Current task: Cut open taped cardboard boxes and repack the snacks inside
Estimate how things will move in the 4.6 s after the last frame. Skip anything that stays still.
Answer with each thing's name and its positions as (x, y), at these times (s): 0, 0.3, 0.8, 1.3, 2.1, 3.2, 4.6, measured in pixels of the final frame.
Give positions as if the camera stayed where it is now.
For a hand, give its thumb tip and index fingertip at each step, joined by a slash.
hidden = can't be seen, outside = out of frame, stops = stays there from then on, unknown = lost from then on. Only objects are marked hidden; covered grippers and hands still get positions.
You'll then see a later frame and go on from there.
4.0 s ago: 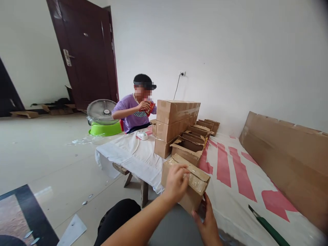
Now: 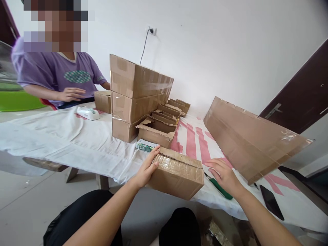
small taped cardboard box: (175, 174) (176, 174) (176, 174) (175, 174) (173, 176) (173, 176) (179, 184)
left hand: (158, 161)/(162, 152) (158, 161)/(162, 152) (157, 161)/(162, 153) (158, 160)/(158, 147) (69, 220)/(69, 222) (73, 225)/(66, 226) (159, 189)/(165, 150)
right hand: (211, 169)/(205, 165) (200, 168)/(195, 171) (222, 173)/(222, 173) (227, 205)/(231, 204) (225, 205)/(231, 209) (225, 205)/(230, 209) (217, 175)/(217, 176)

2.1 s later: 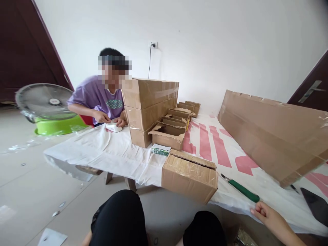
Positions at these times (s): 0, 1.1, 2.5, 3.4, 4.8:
small taped cardboard box: (190, 177) (190, 177) (194, 185) (192, 176) (169, 155)
purple soft packet: hidden hidden (186, 178) (191, 162) (213, 174)
left hand: (106, 213)/(107, 214) (108, 216)/(105, 217) (169, 189)/(174, 152) (168, 182)/(172, 147) (194, 200)/(199, 175)
right hand: (250, 210)/(259, 215) (250, 210)/(258, 215) (231, 175)/(232, 176) (204, 158)/(201, 160) (210, 182)/(212, 172)

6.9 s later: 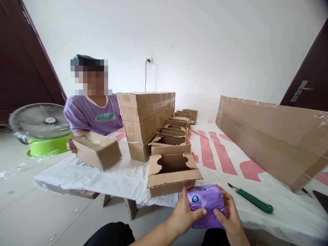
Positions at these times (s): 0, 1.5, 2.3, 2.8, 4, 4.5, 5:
purple soft packet: (206, 206) (176, 194) (176, 192) (174, 187) (165, 181) hidden hidden
open cardboard box with torn flaps: (168, 141) (168, 141) (168, 141) (168, 141) (168, 141) (172, 135) (176, 128)
right hand: (216, 207)/(219, 191) (182, 207)/(190, 181) (182, 205)/(188, 181) (181, 200)/(186, 178) (182, 133)/(186, 124) (177, 141)/(171, 128) (179, 133)/(175, 123)

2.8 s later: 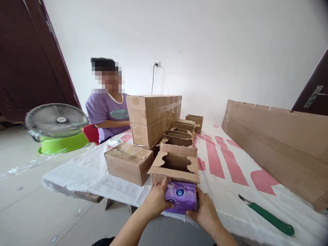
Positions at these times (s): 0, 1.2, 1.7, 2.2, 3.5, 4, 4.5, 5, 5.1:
purple soft packet: (181, 197) (172, 190) hidden hidden (171, 162) stops
small taped cardboard box: (129, 163) (129, 163) (129, 163) (129, 163) (129, 163) (129, 163) (130, 166) (195, 199) (200, 201)
open cardboard box with torn flaps: (176, 141) (176, 141) (179, 139) (182, 132) stops
left hand: (170, 206)/(171, 181) (160, 198)/(164, 177) unknown
right hand: (189, 211)/(193, 186) (189, 138)/(193, 129) (183, 145)/(177, 131) (185, 137)/(180, 126) (185, 179)/(187, 165) (167, 198)/(169, 179) (138, 180)/(146, 156) (221, 221)/(216, 182) (233, 217)/(227, 185)

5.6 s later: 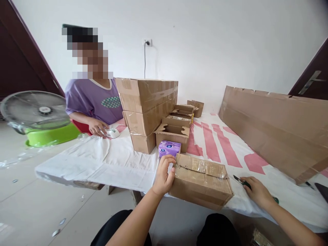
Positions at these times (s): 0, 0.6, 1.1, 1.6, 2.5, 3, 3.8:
green utility knife: (250, 186) (228, 154) (226, 164) (225, 177) (238, 183) hidden hidden
left hand: (173, 167)/(176, 164) (175, 168)/(177, 155) (175, 169)/(176, 156) (175, 168)/(176, 155) (174, 168)/(178, 158) (175, 168)/(177, 157) (176, 168)/(181, 158)
right hand: (245, 185)/(239, 179) (230, 154)/(224, 147) (197, 170)/(187, 173) (227, 176)/(222, 179) (238, 183)/(232, 180) (222, 176)/(214, 169) (227, 168)/(217, 163)

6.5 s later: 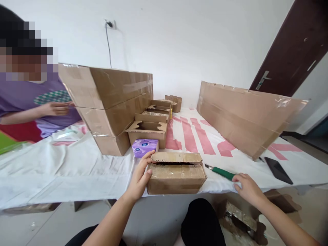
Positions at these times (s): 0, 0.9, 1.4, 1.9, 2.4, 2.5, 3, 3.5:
left hand: (152, 168)/(157, 161) (151, 167)/(156, 164) (151, 167)/(155, 165) (151, 167)/(155, 164) (150, 166)/(156, 162) (149, 166)/(157, 162) (154, 174)/(155, 165) (155, 178)/(157, 166)
right hand: (236, 184)/(233, 183) (178, 164)/(173, 162) (177, 163)/(172, 160) (176, 161)/(171, 162) (178, 158)/(174, 161) (180, 157)/(176, 161) (182, 159)/(178, 162) (178, 166)/(174, 168)

